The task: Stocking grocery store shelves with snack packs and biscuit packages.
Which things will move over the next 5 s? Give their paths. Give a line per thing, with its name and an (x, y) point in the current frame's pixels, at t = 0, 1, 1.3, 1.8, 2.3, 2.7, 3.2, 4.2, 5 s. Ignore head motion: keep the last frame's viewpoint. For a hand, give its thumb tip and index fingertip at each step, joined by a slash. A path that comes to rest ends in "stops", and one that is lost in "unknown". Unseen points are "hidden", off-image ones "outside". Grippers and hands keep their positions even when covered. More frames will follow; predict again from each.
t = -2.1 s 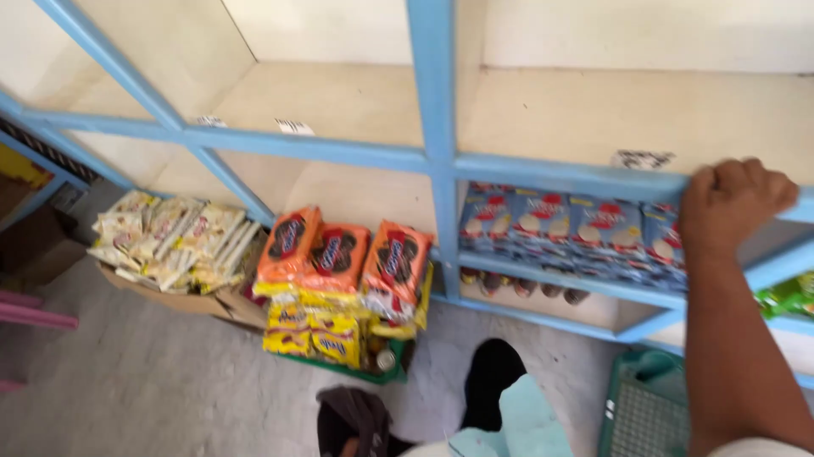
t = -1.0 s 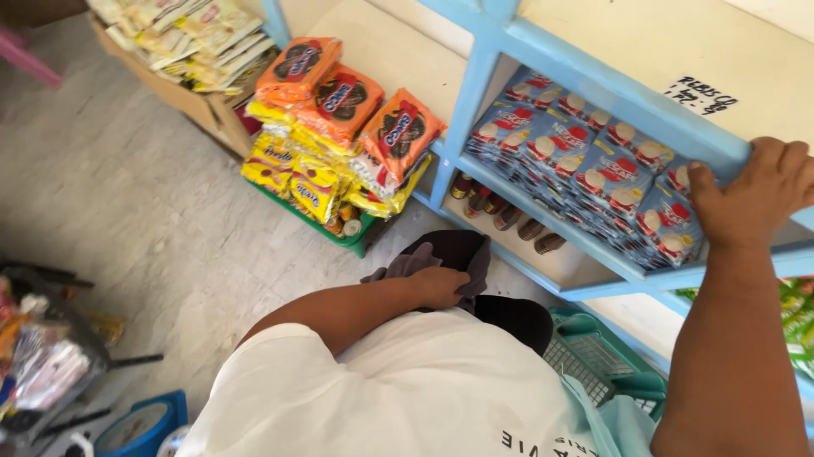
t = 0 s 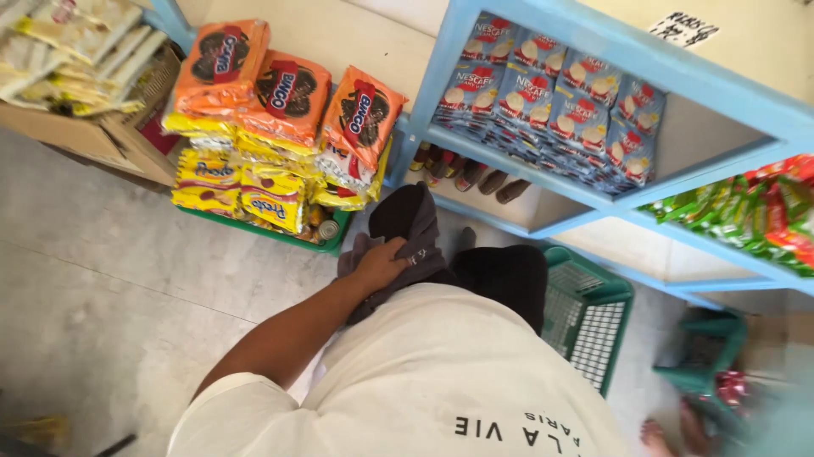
dark purple towel with white characters: (407, 254) (502, 264) (534, 241) (511, 227) (470, 252) (455, 249) (431, 247) (463, 235) (463, 235)
orange Bingo cookie pack: (362, 117) (362, 117) (362, 117) (362, 117) (362, 117) (362, 117) (362, 122) (471, 213) (505, 197)
left hand: (407, 261)/(407, 247) (419, 247)/(433, 228) (410, 214)/(406, 201) (385, 226)/(395, 213) (347, 270)/(360, 265) (365, 197)/(378, 187) (349, 175)/(350, 175) (451, 191)/(433, 192) (450, 214)/(460, 185)
right hand: (754, 393)/(726, 347) (601, 253)/(588, 253) (679, 227)/(680, 210) (622, 337)/(620, 317) (557, 354)/(558, 345) (531, 319)/(532, 311) (505, 298)/(507, 292) (499, 225)/(506, 171) (526, 195)/(504, 187)

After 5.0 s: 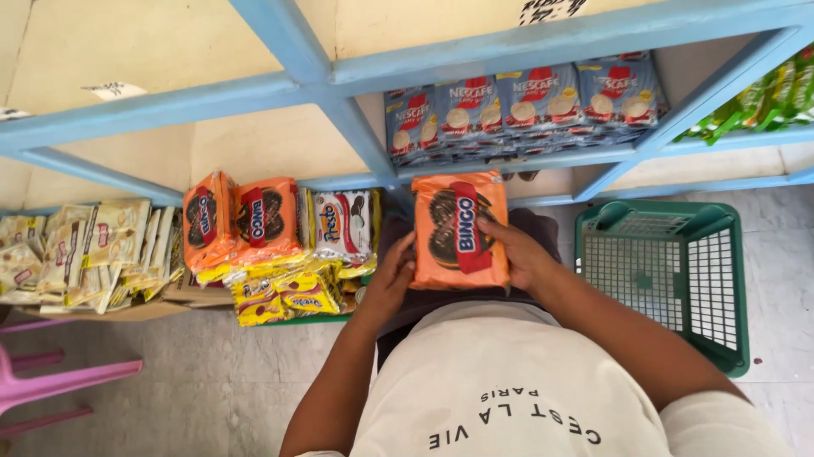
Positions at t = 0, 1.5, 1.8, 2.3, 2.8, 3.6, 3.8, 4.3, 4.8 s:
orange Bingo cookie pack: (460, 231) (456, 267) (479, 210) outside outside outside outside outside (228, 51)
left hand: (417, 268)/(417, 235) (425, 295)/(424, 262) (424, 257)/(433, 207) (439, 94)/(447, 21) (369, 18)/outside (392, 42)/(397, 15) (397, 39)/(404, 5) (405, 25)/outside (341, 198)/(346, 180)
right hand: (482, 219)/(464, 215) (472, 250)/(464, 229) (511, 243)/(491, 206) (554, 64)/outside outside outside outside outside outside

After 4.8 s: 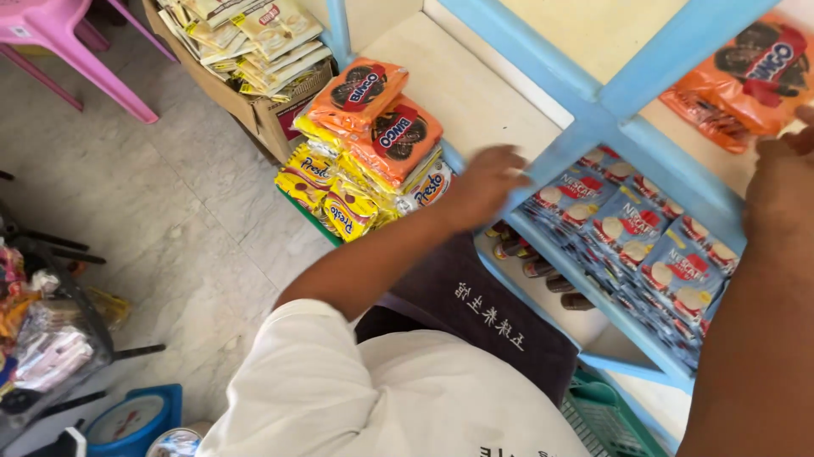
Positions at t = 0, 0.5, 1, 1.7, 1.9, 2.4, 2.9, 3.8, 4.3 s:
orange Bingo cookie pack: (360, 91) (361, 87) (366, 83) (412, 144) (411, 147) (400, 152) (419, 178) (685, 155) (767, 43)
left hand: (505, 188)/(529, 183) (361, 123)/(371, 103) (360, 110)/(367, 105) (416, 178)/(428, 172) (399, 177)/(409, 171) (358, 182)/(359, 155) (374, 186)/(378, 176) (598, 143)/(626, 132) (654, 74)/(698, 43)
right hand: (751, 144)/(784, 112) (756, 141)/(780, 124) (745, 163)/(758, 145) (446, 181)/(437, 183) (427, 180)/(425, 173) (409, 189)/(416, 168) (441, 207)/(449, 193) (672, 234)/(717, 203) (749, 126)/(811, 87)

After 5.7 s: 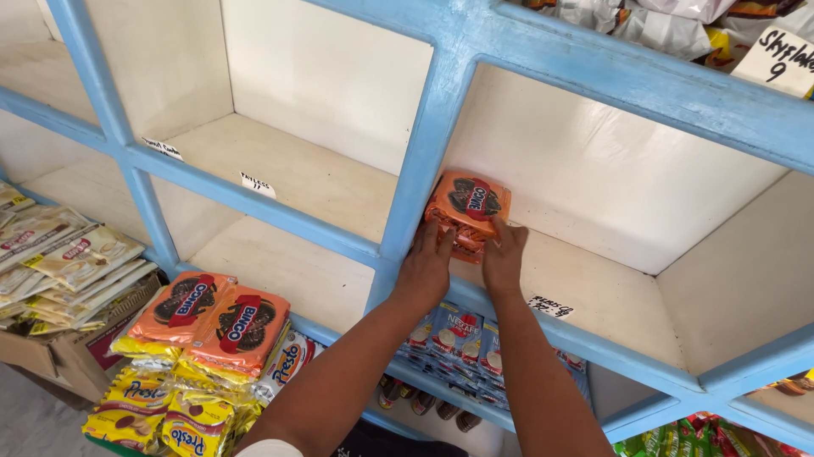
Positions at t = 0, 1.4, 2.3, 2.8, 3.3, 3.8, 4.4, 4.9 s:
orange Bingo cookie pack: (469, 206) (442, 216) stops
orange Bingo cookie pack: (244, 329) (245, 331) (244, 322) (259, 335) (249, 355) (292, 421) (358, 423) (490, 273)
left hand: (437, 263)/(448, 227) (231, 366)/(240, 350) (204, 373)/(206, 351) (221, 384)/(224, 376) (201, 391)/(207, 381) (240, 448)/(247, 440) (305, 450)/(315, 436) (400, 296)/(423, 285)
right hand: (491, 241)/(497, 215) (518, 221)/(512, 227) (281, 373)/(284, 365) (286, 382)/(298, 352) (281, 385)/(278, 361) (325, 443)/(320, 422) (379, 449)/(372, 430) (493, 335)/(488, 304)

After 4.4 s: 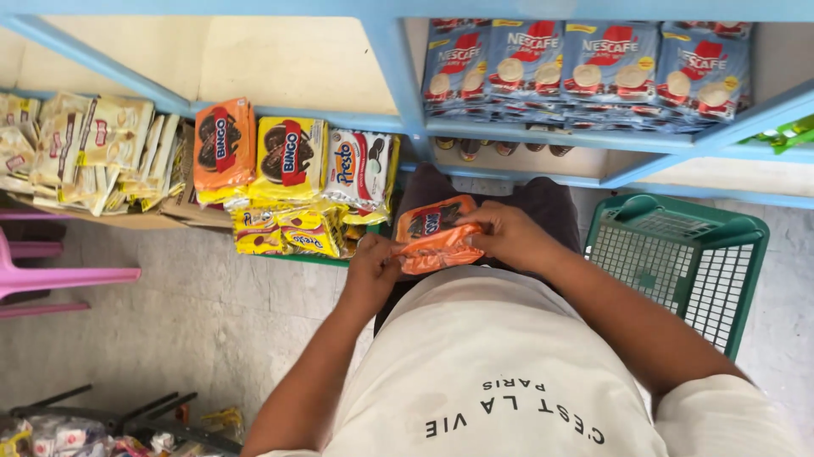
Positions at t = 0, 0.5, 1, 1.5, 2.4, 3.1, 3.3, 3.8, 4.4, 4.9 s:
orange Bingo cookie pack: (438, 234) outside hidden outside outside outside outside outside outside hidden
orange Bingo cookie pack: (224, 143) (224, 143) (224, 143) (224, 143) (224, 143) (224, 143) (224, 143) (224, 143) (212, 159) (209, 170)
left hand: (398, 261)/(402, 248) (426, 95)/(460, 60) outside outside outside outside (417, 53)/outside (234, 231)/(226, 216) (237, 208)/(230, 189) (211, 184)/(209, 176)
right hand: (469, 242)/(457, 226) (615, 108)/(604, 48) outside outside outside outside outside outside outside outside

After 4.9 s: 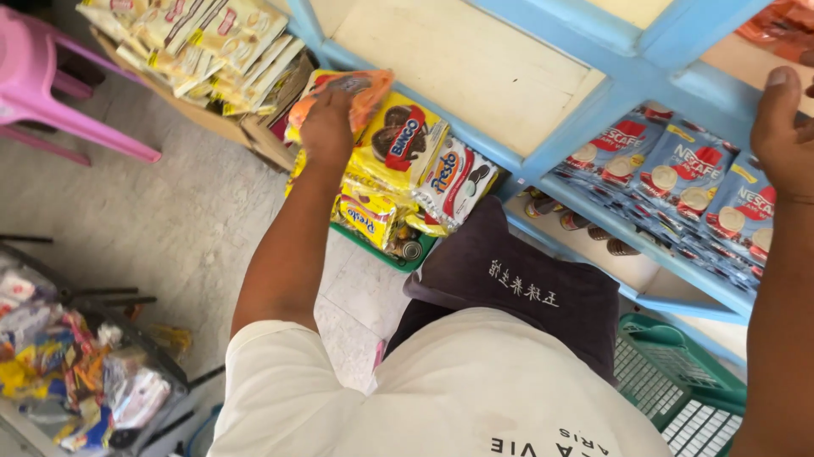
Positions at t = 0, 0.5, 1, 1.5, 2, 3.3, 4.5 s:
dark purple towel with white characters: (515, 282) (515, 282) (515, 282) (515, 282) (515, 282) (532, 282) hidden
orange Bingo cookie pack: (343, 96) (442, 184) (480, 224) (478, 216) (479, 215) (483, 219) outside
left hand: (345, 111)/(348, 103) (455, 226)/(459, 214) (446, 252)/(455, 245) (437, 253)/(441, 235) (437, 259)/(446, 240) (440, 243)/(451, 230) outside
right hand: (768, 104)/(786, 81) (566, 193)/(584, 179) (497, 254)/(496, 241) (492, 273)/(501, 235) (493, 271)/(500, 245) (596, 371)/(598, 367) outside

